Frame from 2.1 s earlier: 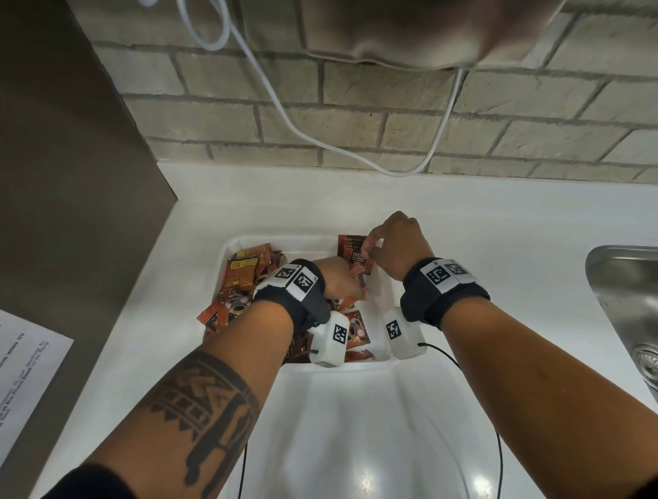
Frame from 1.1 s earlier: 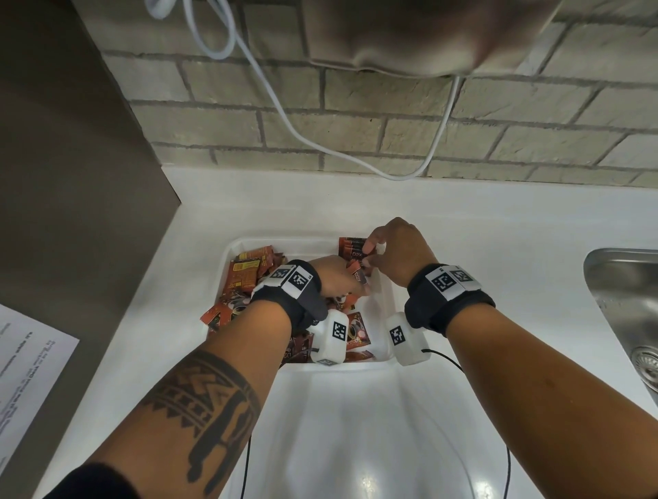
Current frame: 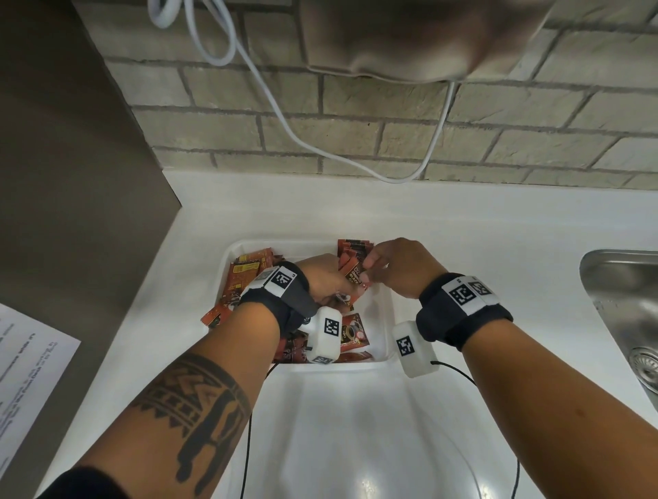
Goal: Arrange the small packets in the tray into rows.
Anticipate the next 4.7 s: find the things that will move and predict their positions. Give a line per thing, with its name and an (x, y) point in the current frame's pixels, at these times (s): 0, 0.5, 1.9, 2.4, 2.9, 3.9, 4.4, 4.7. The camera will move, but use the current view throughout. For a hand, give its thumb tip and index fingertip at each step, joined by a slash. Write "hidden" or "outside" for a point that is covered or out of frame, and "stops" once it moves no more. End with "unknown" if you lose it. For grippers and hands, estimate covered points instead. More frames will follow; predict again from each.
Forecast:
red coffee packet: (353, 273) (365, 263) hidden hidden hidden hidden hidden hidden
left hand: (361, 298)/(360, 293) (346, 288)/(324, 293) (355, 297)/(363, 292) (352, 290)/(335, 293) (363, 303)/(341, 310) (351, 307)/(329, 313) (368, 305)/(354, 295) (367, 304)/(353, 291)
right hand: (362, 276)/(365, 270) (385, 244)/(377, 248) (371, 252)/(367, 254) (385, 248)/(380, 252) (383, 258)/(377, 264) (375, 262)/(372, 259) stops

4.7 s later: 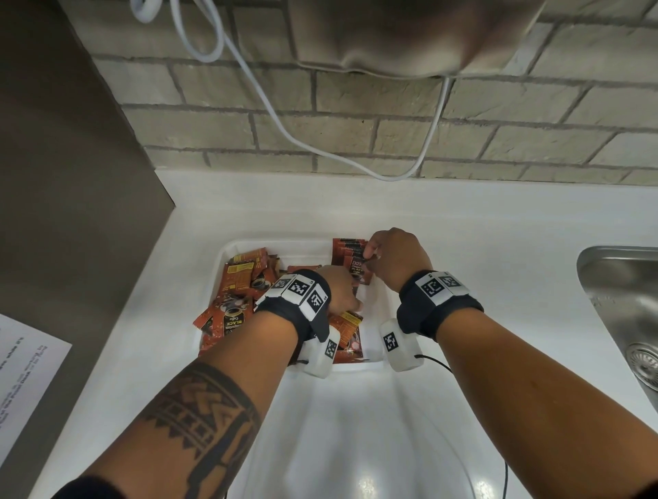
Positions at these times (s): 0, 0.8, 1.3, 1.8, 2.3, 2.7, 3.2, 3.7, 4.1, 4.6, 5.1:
red coffee packet: hidden hidden hidden (356, 284) (375, 264) (367, 270) (356, 267) stops
left hand: (363, 304)/(349, 290) (368, 306)/(349, 308) (367, 301)/(353, 303) (365, 307)/(348, 313) (367, 312)/(359, 287) (367, 313)/(355, 301) (367, 309)/(351, 305) (365, 303)/(360, 290) (365, 302)/(359, 294) (365, 303)/(363, 296) (364, 303)/(358, 298)
right hand: (369, 264)/(366, 258) (376, 261)/(370, 260) (378, 262)/(368, 263) (358, 285)/(353, 282) (392, 247)/(383, 248) (373, 254)/(365, 255) (368, 252)/(361, 253) (367, 263)/(362, 255) (366, 265)/(365, 257) (368, 268)/(366, 258) (376, 262)/(369, 260)

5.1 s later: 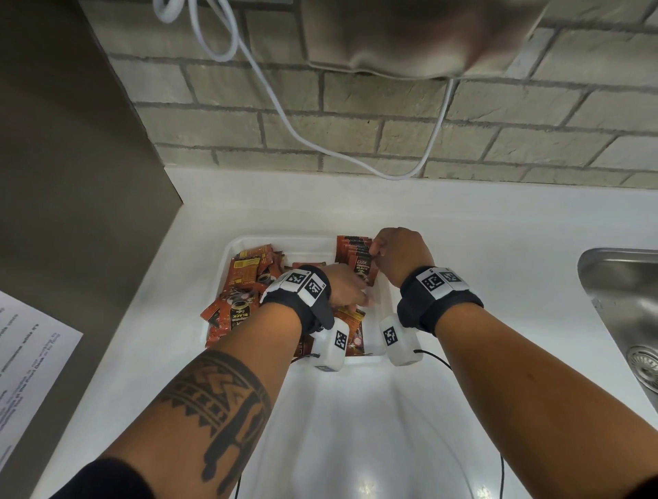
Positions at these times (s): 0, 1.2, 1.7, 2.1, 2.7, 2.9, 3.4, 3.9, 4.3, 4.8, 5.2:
red coffee packet: hidden (364, 281) (361, 266) (361, 265) (362, 268) (361, 275) stops
bunch of orange coffee packets: hidden hidden hidden hidden (344, 320) (344, 320) (335, 322) (336, 322) (335, 329) (341, 336) (348, 337)
left hand: (367, 299)/(362, 294) (368, 311)/(353, 311) (371, 301)/(364, 293) (371, 301)/(367, 294) (357, 288)/(343, 294) (315, 271)/(302, 272) (320, 293)/(317, 291) (317, 300)/(313, 301) (316, 301)/(316, 302) (326, 297)/(327, 301) (340, 298)/(348, 294)
right hand: (379, 259)/(373, 257) (381, 274)/(372, 275) (381, 264)/(371, 259) (378, 264)/(371, 260) (381, 265)/(374, 263) (357, 293)/(354, 289) (344, 310)/(349, 304) (350, 324)/(351, 307) (341, 322)/(351, 316) (335, 339)/(345, 314) (342, 340)/(345, 312)

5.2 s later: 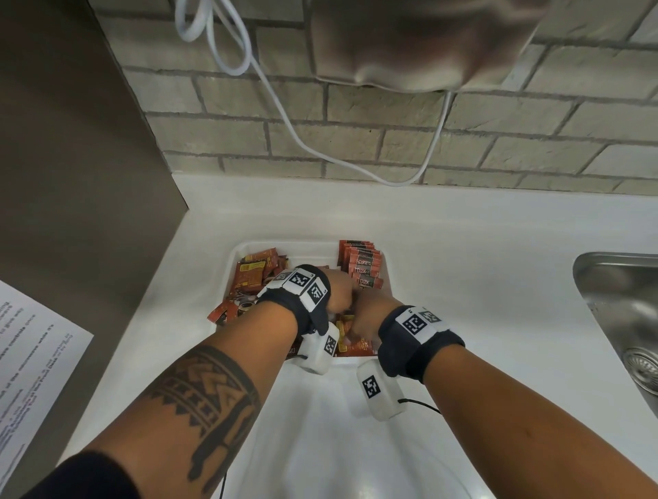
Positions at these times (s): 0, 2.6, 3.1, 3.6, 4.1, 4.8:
bunch of orange coffee packets: (352, 337) (386, 289) (391, 296) (361, 297) (303, 278) (295, 283)
left hand: (344, 301)/(351, 297) (356, 299)/(355, 294) (350, 304)/(362, 294) (335, 272)/(331, 277) (302, 266)/(301, 266) (293, 271)/(294, 267)
right hand: (346, 341)/(348, 314) (371, 299)/(375, 291) (377, 302)/(377, 291) (349, 301)/(345, 285) (338, 293)/(344, 302) (315, 339)/(330, 328)

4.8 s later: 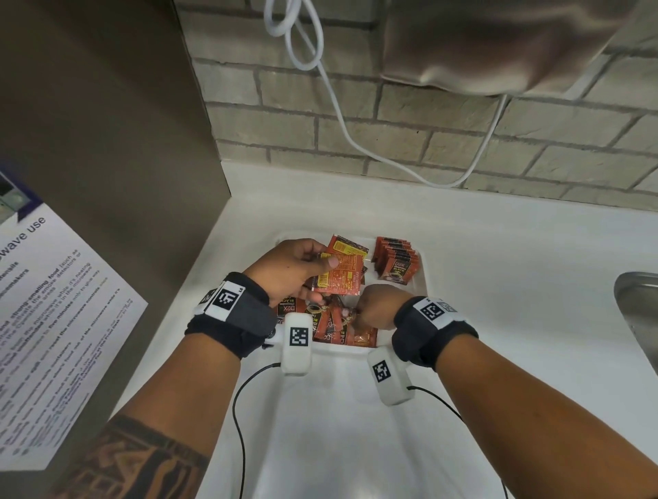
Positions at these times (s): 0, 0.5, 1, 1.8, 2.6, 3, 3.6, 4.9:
bunch of orange coffee packets: (340, 272) (342, 272) (340, 271) (364, 281) (343, 271) (345, 276) (347, 270) (340, 245)
orange-red coffee packet: (360, 331) (368, 324) (390, 307) (360, 263) (335, 261) (342, 265) (344, 264) (352, 252)
red and black coffee packet: (394, 346) (394, 346) (394, 346) (394, 346) (402, 326) (384, 268) (397, 267) (393, 254)
left hand: (337, 261)/(336, 258) (341, 261)/(339, 259) (339, 259)/(338, 259) (372, 265)/(377, 257) (344, 261)/(345, 248) (353, 264)/(352, 250) (356, 267)/(348, 247) (367, 239)/(353, 227)
right hand: (349, 330)/(363, 320) (358, 317)/(368, 319) (383, 298)/(383, 301) (373, 260)/(385, 251) (410, 331)/(389, 321) (390, 271)/(391, 250) (402, 271)/(383, 254) (358, 264)/(368, 244)

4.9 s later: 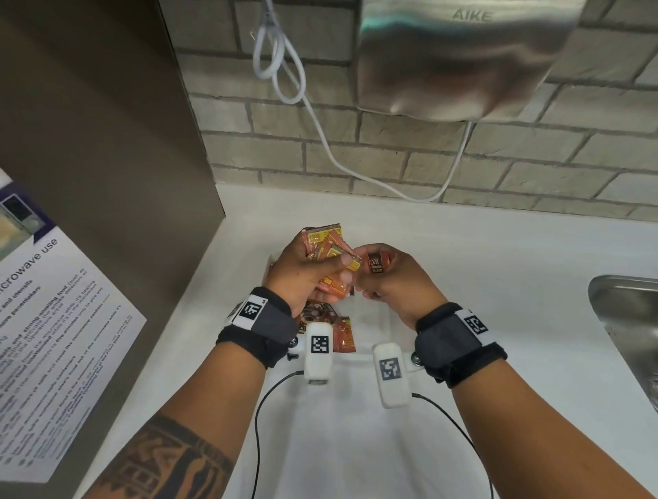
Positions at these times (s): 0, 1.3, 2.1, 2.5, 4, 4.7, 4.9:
bunch of orange coffee packets: (327, 257) (324, 244) (325, 250) (325, 248) (342, 259) (337, 262) (344, 259)
orange-red coffee packet: (337, 262) (358, 249) hidden hidden hidden hidden hidden
left hand: (351, 251)/(339, 241) (347, 249)/(336, 233) (327, 231)/(335, 234) (338, 242)/(340, 240) (341, 248)/(350, 236) (341, 258)/(346, 240) (349, 258)/(343, 236)
right hand: (343, 274)/(353, 255) (370, 233)/(360, 247) (356, 263)/(361, 250) (378, 265)/(363, 260) (357, 262)/(361, 244) (363, 263)/(361, 242) (365, 252)/(368, 236)

